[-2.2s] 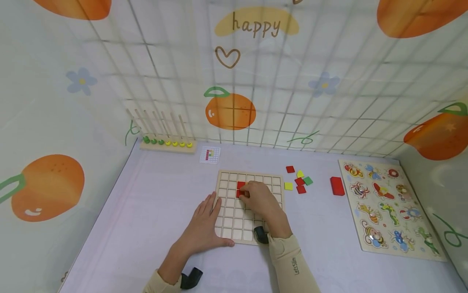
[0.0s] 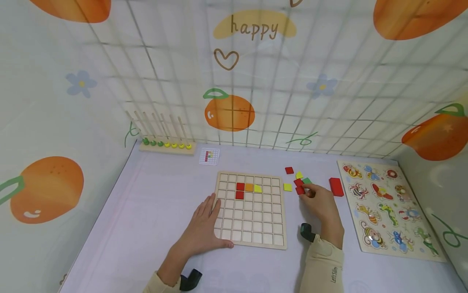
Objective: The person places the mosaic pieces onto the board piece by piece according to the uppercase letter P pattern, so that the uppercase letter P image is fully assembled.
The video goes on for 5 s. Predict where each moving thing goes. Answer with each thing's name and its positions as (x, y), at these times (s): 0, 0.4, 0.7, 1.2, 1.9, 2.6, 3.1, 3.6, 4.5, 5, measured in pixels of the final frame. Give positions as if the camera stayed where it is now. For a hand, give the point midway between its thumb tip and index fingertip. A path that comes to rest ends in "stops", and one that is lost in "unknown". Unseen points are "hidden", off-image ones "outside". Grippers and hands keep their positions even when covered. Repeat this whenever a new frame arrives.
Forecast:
red square tile: (300, 190) (299, 191) (299, 191) (298, 192) (297, 192) (290, 189) (277, 189) (266, 190) (244, 198) (239, 203)
right hand: (299, 191) (299, 192) (298, 192) (298, 194) (298, 195) (291, 192) (279, 191) (266, 194) (246, 201) (240, 204)

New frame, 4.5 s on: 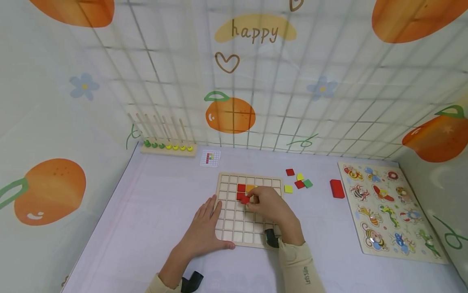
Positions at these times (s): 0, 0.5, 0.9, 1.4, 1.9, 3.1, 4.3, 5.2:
right hand: (246, 202) (241, 206) (241, 206) (240, 206) (240, 206) (296, 188) (300, 185) (294, 186)

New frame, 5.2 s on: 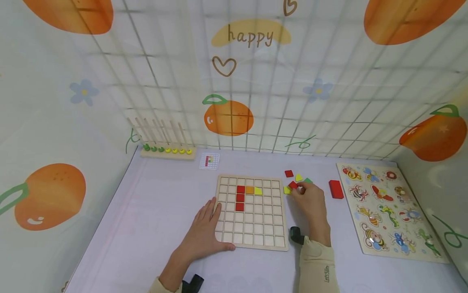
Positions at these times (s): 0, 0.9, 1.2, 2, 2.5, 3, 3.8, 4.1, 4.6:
red square tile: (293, 186) (272, 190) (266, 192) (249, 201) (241, 208) (239, 213) stops
right hand: (293, 187) (273, 193) (267, 194) (250, 205) (242, 210) (240, 214) stops

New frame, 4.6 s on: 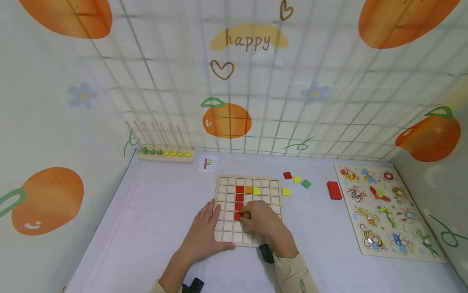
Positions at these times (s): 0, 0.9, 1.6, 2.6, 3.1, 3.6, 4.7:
right hand: (238, 217) (238, 216) (263, 198) (286, 182) (286, 179) (287, 175) (288, 182)

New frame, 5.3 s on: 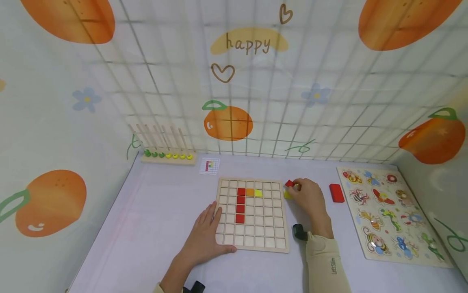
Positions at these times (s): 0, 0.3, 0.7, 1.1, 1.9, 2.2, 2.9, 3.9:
red square tile: (289, 184) (287, 187) (278, 192) (271, 197) (250, 215) (243, 222) (238, 229) (238, 228)
right hand: (290, 186) (288, 190) (278, 195) (271, 201) (252, 218) (244, 224) (241, 231) (237, 231)

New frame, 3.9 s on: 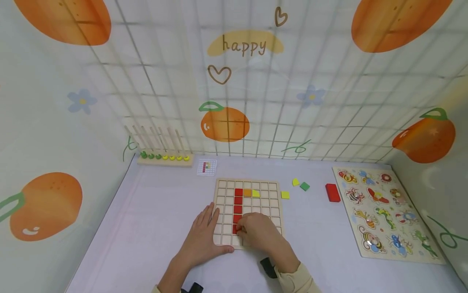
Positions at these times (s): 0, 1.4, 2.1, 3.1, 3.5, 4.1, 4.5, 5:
right hand: (235, 231) (236, 228) (277, 199) (302, 189) stops

